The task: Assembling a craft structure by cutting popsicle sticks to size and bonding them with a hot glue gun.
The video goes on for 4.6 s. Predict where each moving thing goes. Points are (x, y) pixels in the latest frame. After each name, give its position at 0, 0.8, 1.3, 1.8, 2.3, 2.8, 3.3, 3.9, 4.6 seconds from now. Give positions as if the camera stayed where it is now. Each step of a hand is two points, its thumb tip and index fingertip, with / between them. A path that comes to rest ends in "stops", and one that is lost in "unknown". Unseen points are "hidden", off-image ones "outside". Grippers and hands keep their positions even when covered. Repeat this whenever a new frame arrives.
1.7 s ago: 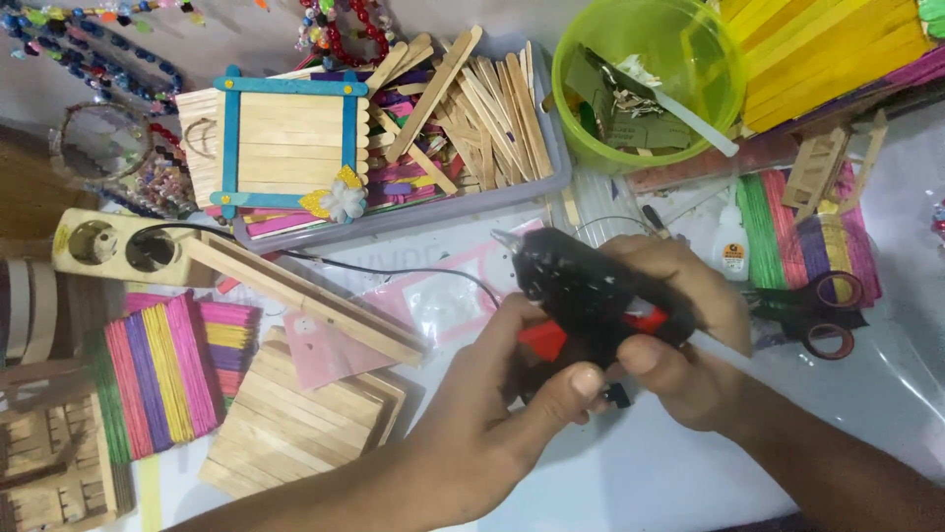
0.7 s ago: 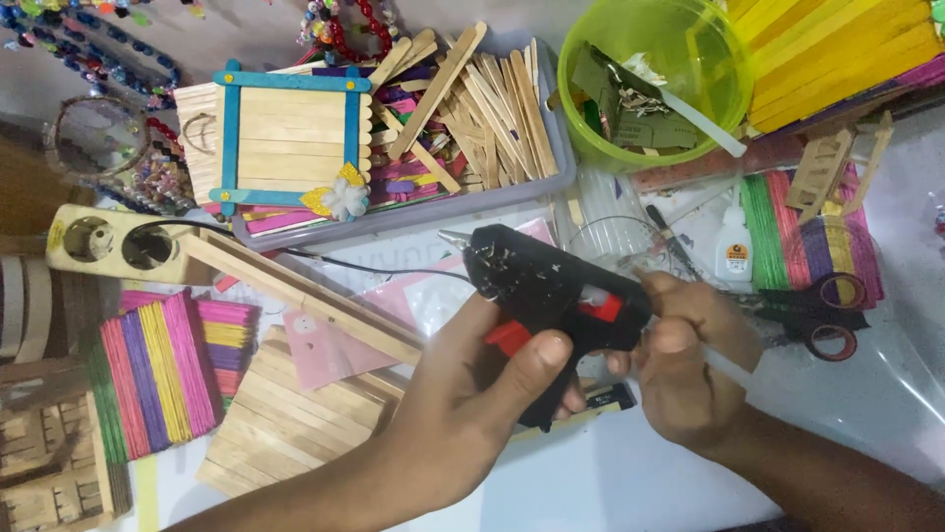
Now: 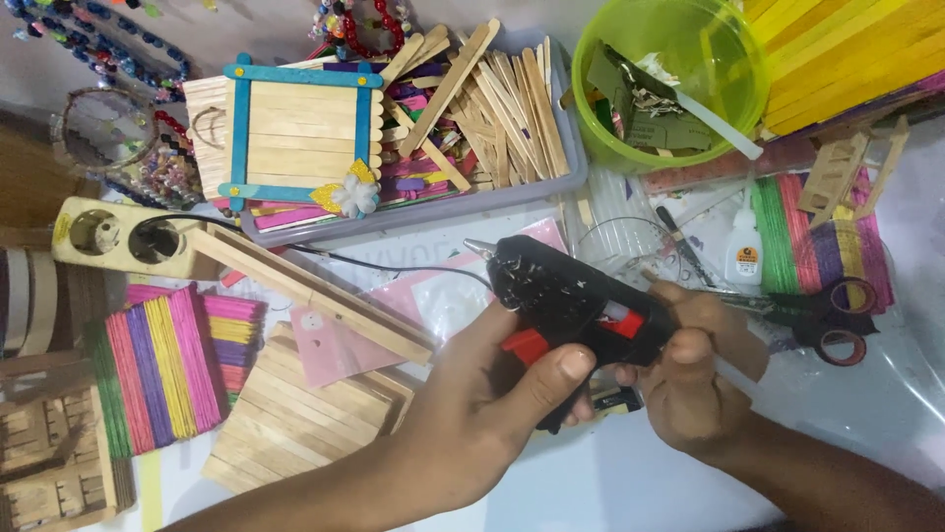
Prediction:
black hot glue gun: (573, 307) (693, 263) (593, 299) (541, 327) (522, 334) (525, 344) (529, 339) (537, 347) (527, 351)
small bunch of plain popsicle sticks: (450, 87) (450, 87) (450, 87) (450, 87) (458, 67) (453, 49) (352, 73) (325, 91) (325, 91)
left hand: (577, 355)/(593, 328) (544, 371)/(560, 305) (480, 363)/(483, 340) (393, 369)/(413, 351) (431, 123)/(408, 125) (401, 81)/(377, 91) (273, 119)/(308, 66) (479, 99)/(477, 97) (431, 256)/(441, 214)
right hand: (683, 342)/(632, 353) (698, 298)/(707, 277) (585, 331)/(618, 288) (534, 328)/(558, 322) (547, 305)/(531, 319) (536, 312)/(527, 326) (543, 319)/(529, 325) (542, 318)/(533, 332) (531, 332)/(543, 325)

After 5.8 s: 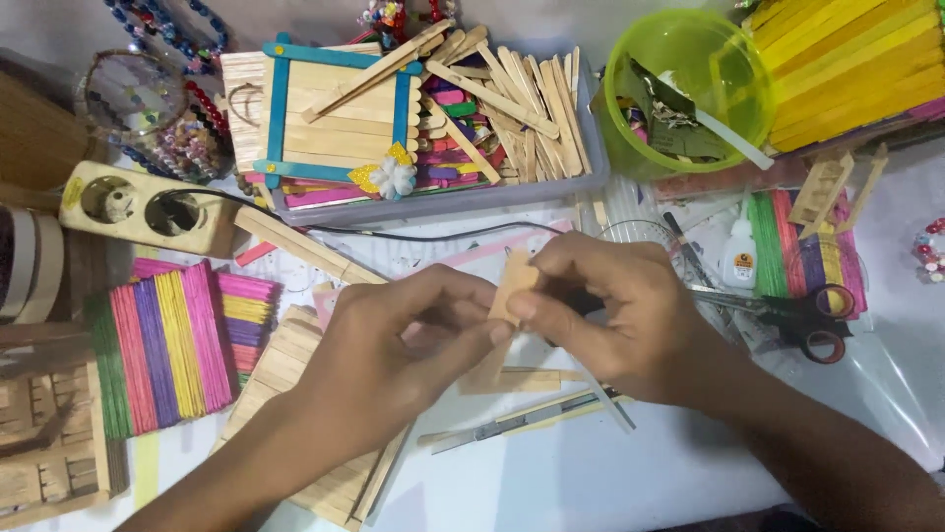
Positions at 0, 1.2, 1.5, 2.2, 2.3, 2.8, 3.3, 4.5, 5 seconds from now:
yellow and black utility knife: (532, 418) (532, 418) (532, 418) (532, 418) (532, 418) (532, 418) (498, 417) (600, 249) (614, 256)
plain popsicle stick with a rough tip: (505, 307) (522, 333) (516, 307) (462, 261) (461, 263) (441, 256) (458, 307) (494, 326) (519, 299)
plain popsicle stick: (517, 288) (529, 328) (524, 305) (512, 383) (553, 425) (546, 455) stops
left hand: (504, 333)/(494, 309) (503, 353)/(498, 354) (500, 327)/(492, 333) (443, 279)/(444, 291) (441, 281)/(439, 298) (439, 270)/(440, 282) (463, 301)/(472, 289) (468, 377)/(487, 345) (502, 350)/(509, 351)
right hand: (517, 306)/(536, 313) (566, 330)/(552, 325) (549, 299)/(545, 285) (529, 327)/(516, 311) (512, 329)/(497, 313) (691, 393)/(659, 362) (567, 406)/(542, 387) (558, 295)/(533, 269) (596, 295)/(551, 226)

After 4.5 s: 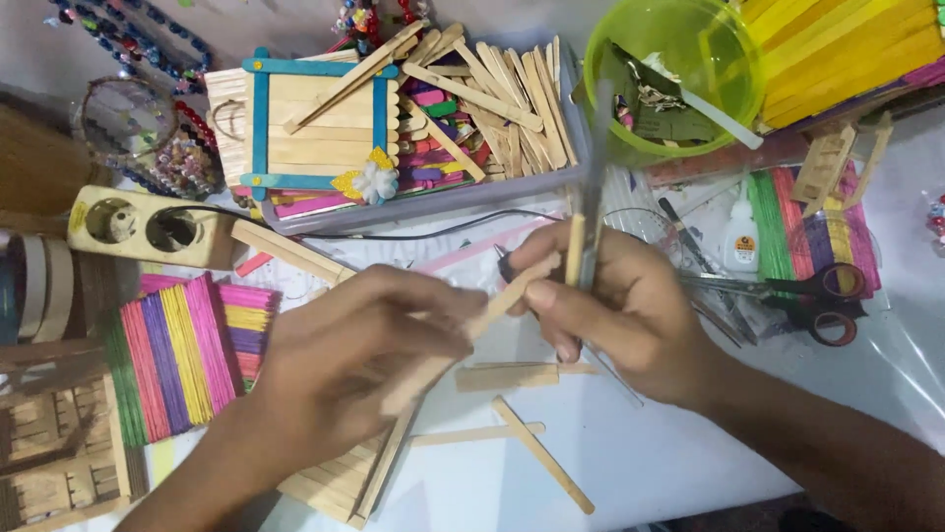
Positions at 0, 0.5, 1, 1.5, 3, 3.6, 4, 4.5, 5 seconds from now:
yellow and black utility knife: (585, 244) (598, 242) (544, 283) (544, 332) (534, 311) (592, 265) (611, 262) (638, 223) (543, 321)
plain popsicle stick with a rough tip: (472, 328) (501, 299) (493, 295) (475, 291) (493, 284) (523, 303) (511, 309) (494, 293) (501, 325)
left hand: (441, 381)/(464, 348) (484, 351)/(494, 351) (495, 356)/(503, 339) (475, 352)/(486, 355) (471, 349)/(472, 350) (508, 363)/(503, 360) (506, 358)/(499, 360) (487, 350)/(487, 351) (492, 378)/(494, 373)
right hand: (538, 293)/(513, 269) (574, 292)/(530, 224) (565, 295)/(537, 244) (548, 357)/(564, 325) (563, 340)/(550, 344) (550, 341)/(603, 349) (556, 312)/(556, 318) (603, 248)/(598, 272) (564, 363)/(554, 311)

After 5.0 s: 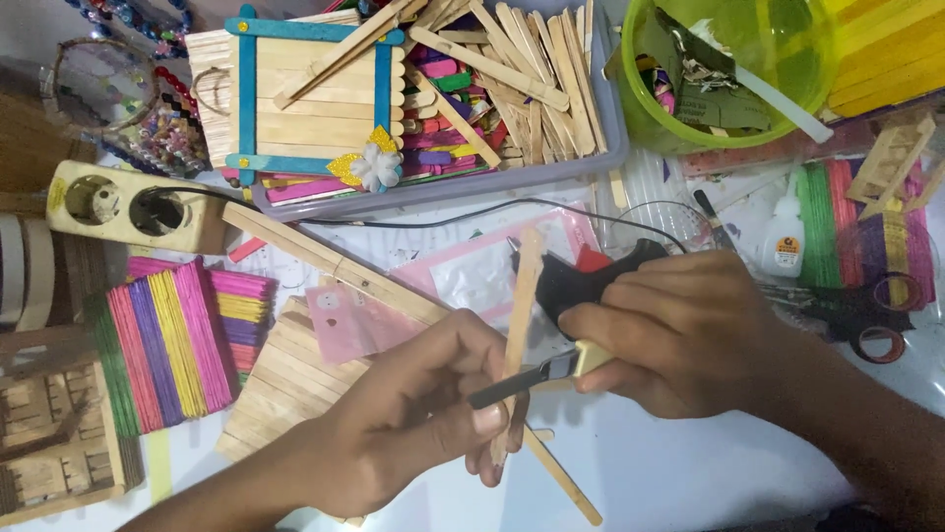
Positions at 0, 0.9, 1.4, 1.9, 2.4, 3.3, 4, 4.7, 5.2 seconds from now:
yellow and black utility knife: (569, 365) (599, 348) (583, 358) (563, 381) (561, 383) (559, 393) (557, 390) (554, 394) (557, 384)
plain popsicle stick with a rough tip: (515, 347) (524, 360) (531, 375) (522, 377) (518, 383) (515, 393) (516, 389) (514, 394) (513, 385)
left hand: (503, 411)/(505, 401) (505, 424)/(512, 420) (508, 436)/(510, 430) (493, 397)/(511, 425) (492, 415)/(509, 414) (494, 406)/(511, 422) (493, 399)/(515, 420) (498, 406)/(515, 425) (495, 395)/(516, 414)
right hand: (584, 388)/(574, 321) (627, 362)/(604, 305) (602, 378)/(593, 314) (584, 401)/(578, 330) (580, 405)/(562, 324) (582, 417)/(568, 337) (577, 414)/(562, 336) (575, 416)/(563, 337) (579, 406)/(570, 327)

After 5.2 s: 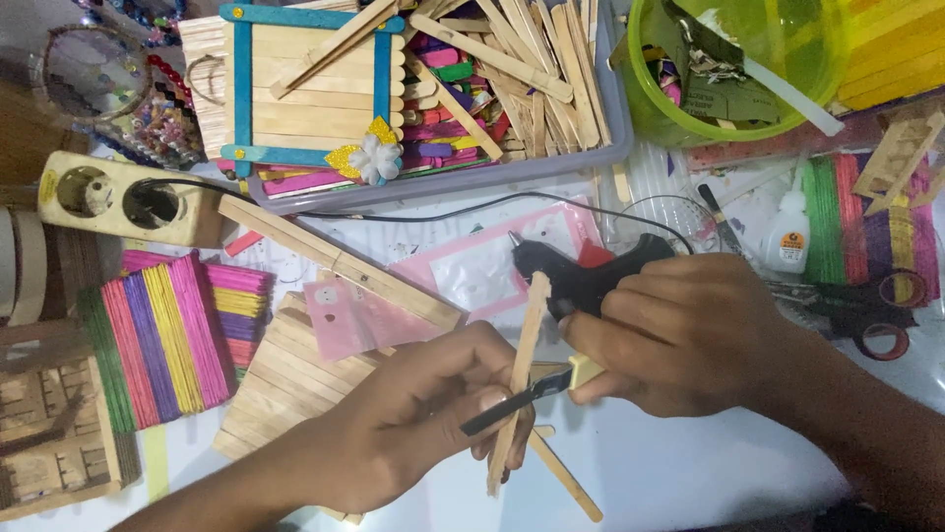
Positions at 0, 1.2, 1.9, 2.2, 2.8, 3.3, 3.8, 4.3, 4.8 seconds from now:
yellow and black utility knife: (560, 381) (558, 385) (559, 378) (559, 377) (562, 378) (557, 386) (566, 373) (569, 357) (627, 310)
plain popsicle stick with a rough tip: (517, 383) (514, 381) (514, 382) (523, 384) (525, 397) (516, 382) (513, 392) (518, 393) (543, 409)
left hand: (499, 393)/(520, 413) (499, 397)/(508, 414) (501, 399)/(514, 416) (512, 406)/(520, 416) (520, 420)/(518, 427) (499, 399)/(508, 416) (502, 417)/(498, 426) (509, 407)/(512, 425) (534, 428)/(532, 441)
right hand: (583, 403)/(573, 323) (581, 410)/(574, 328) (584, 399)/(578, 326) (585, 400)/(573, 317) (591, 402)/(572, 318) (583, 413)/(574, 333) (592, 395)/(574, 322) (590, 378)/(581, 303) (666, 323)/(627, 286)

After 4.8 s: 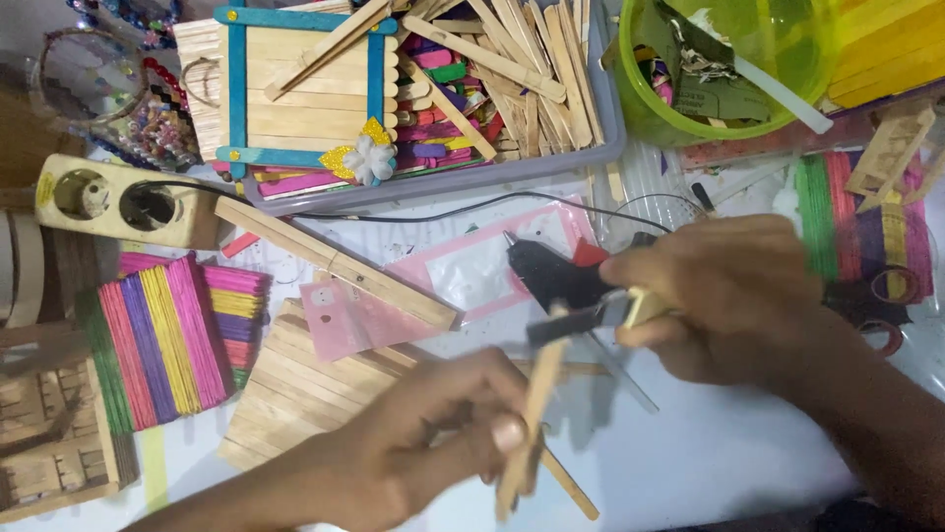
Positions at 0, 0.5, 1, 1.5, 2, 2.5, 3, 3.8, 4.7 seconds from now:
yellow and black utility knife: (616, 310) (564, 360) (570, 338) (547, 363) (550, 392) (556, 379) (550, 378) stops
plain popsicle stick with a rough tip: (532, 409) (502, 392) (514, 400) (491, 402) (487, 399) (494, 412) (491, 415) (491, 422) (488, 422)
left hand: (522, 429)/(521, 442) (490, 409)/(495, 429) (505, 413)/(518, 428) (492, 404)/(488, 418) (481, 403)/(491, 416) (499, 427)/(479, 431) (497, 424)/(476, 423) (493, 428)/(481, 434) (486, 436)/(474, 435)
right hand: (652, 322)/(616, 286) (586, 379)/(567, 307) (593, 362)/(576, 292) (570, 385)/(562, 321) (574, 410)/(554, 335) (579, 399)/(561, 319) (573, 398)/(556, 318) (574, 404)/(564, 323) (568, 406)/(554, 328)

